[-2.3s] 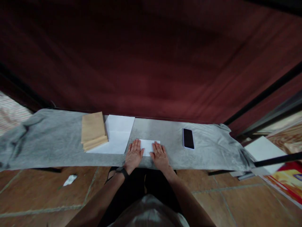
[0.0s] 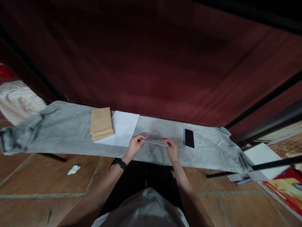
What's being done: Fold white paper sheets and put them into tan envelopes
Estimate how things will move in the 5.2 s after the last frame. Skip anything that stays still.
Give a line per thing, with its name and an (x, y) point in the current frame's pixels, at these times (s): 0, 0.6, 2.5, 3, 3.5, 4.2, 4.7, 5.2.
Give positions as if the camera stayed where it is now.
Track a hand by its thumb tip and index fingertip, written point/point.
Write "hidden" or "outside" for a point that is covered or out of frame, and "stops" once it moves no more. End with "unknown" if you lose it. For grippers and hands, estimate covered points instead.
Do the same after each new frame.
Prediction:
folded white paper: (155, 142) (153, 146) (158, 137) (162, 140) (163, 140) (160, 144) (158, 143) (158, 145)
left hand: (145, 140)/(146, 140) (144, 146)/(148, 145) unknown
right hand: (164, 143)/(163, 143) (164, 152)/(158, 146) (166, 144)/(163, 142) (170, 141)/(169, 142) (170, 140)/(168, 142) (164, 144)/(165, 137) (162, 147)/(165, 140) (167, 145)/(168, 143)

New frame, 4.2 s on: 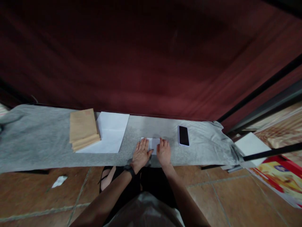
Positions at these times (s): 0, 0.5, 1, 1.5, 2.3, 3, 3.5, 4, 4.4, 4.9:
folded white paper: (152, 146) (150, 146) (150, 147) (150, 145) (162, 140) (159, 144) stops
tan envelope: (83, 125) (83, 125) (83, 125) (83, 125) (83, 125) (81, 125) (97, 130) (113, 135) (128, 143) (130, 147)
left hand: (150, 151)/(148, 141) (144, 150)/(142, 140) (143, 150)/(141, 140) (142, 149)/(140, 140) (138, 150)/(139, 146) (79, 131)/(72, 130) unknown
right hand: (158, 146)/(158, 138) (156, 149)/(158, 141) (161, 146)/(161, 143) (160, 144)/(160, 143) (171, 144)/(170, 143) (166, 145)/(168, 140) (166, 145)/(168, 141) (156, 145)/(157, 140) (141, 151)/(141, 149) (150, 150)/(147, 150)

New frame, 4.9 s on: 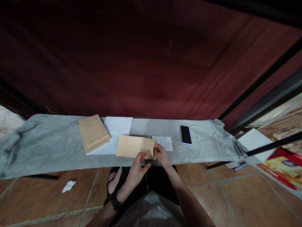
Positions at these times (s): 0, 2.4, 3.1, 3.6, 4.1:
tan envelope: (136, 147) (143, 153) (148, 155) (137, 147) (135, 147)
left hand: (150, 164)/(147, 154) (149, 167)/(160, 152) (143, 163)/(153, 150) (135, 156)/(137, 139) (135, 157)/(134, 139)

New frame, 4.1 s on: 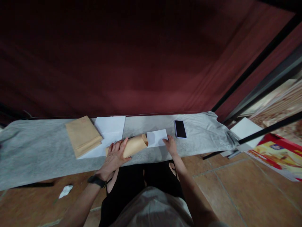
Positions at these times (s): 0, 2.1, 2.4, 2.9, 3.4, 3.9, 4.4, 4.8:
tan envelope: (128, 147) (139, 146) (140, 145) (144, 137) (143, 138) (146, 133) (146, 133) (145, 136)
left hand: (130, 156)/(127, 139) (141, 156)/(139, 136) (141, 155)/(140, 136) (136, 145)/(127, 137) (147, 148)/(144, 147) (146, 144)/(144, 140) (146, 143)/(144, 139) (140, 144)/(138, 135)
right hand: (164, 139)/(165, 139) (155, 142)/(154, 142) (155, 142)/(157, 135) (159, 140)/(159, 139) (158, 142)/(158, 141) (158, 143)/(158, 140) (158, 142)/(158, 140) (156, 147)/(153, 142)

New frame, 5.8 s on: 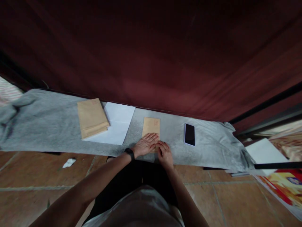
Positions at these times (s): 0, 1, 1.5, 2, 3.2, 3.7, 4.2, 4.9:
left hand: (156, 146)/(160, 139) (152, 155)/(158, 148) (152, 155)/(156, 149) (150, 155)/(155, 148) (152, 150)/(154, 141) (150, 154)/(152, 147) (148, 150)/(150, 146) (145, 147)/(145, 147)
right hand: (159, 150)/(155, 144) (152, 126)/(152, 119) (153, 142)/(152, 134) (154, 156)/(155, 146) (156, 155)/(154, 147) (157, 153)/(155, 149) (159, 150)/(156, 149) (153, 153)/(151, 147)

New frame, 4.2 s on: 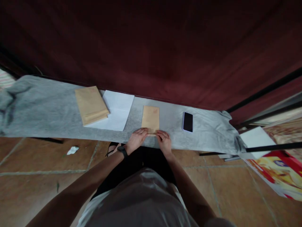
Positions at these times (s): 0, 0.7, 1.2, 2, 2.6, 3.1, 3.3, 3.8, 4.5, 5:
tan envelope: (151, 120) (151, 121) (151, 120) (151, 120) (151, 120) (151, 120) (150, 120) (150, 121) (151, 119) (157, 113)
left hand: (147, 135)/(150, 132) (144, 133)/(144, 133) (149, 144)/(151, 135) (145, 143)/(146, 133) (151, 131)/(153, 124) (157, 120)/(159, 114) (155, 125)/(158, 119) (150, 142)/(151, 131) (144, 132)/(142, 123) (153, 129)/(150, 123)
right hand: (157, 136)/(155, 134) (153, 138)/(150, 133) (154, 144)/(153, 136) (153, 142)/(154, 135) (149, 142)/(149, 135) (149, 141)/(149, 134) (150, 142)/(149, 134) (151, 143)/(150, 135) (153, 139)/(153, 133) (159, 129)/(156, 133)

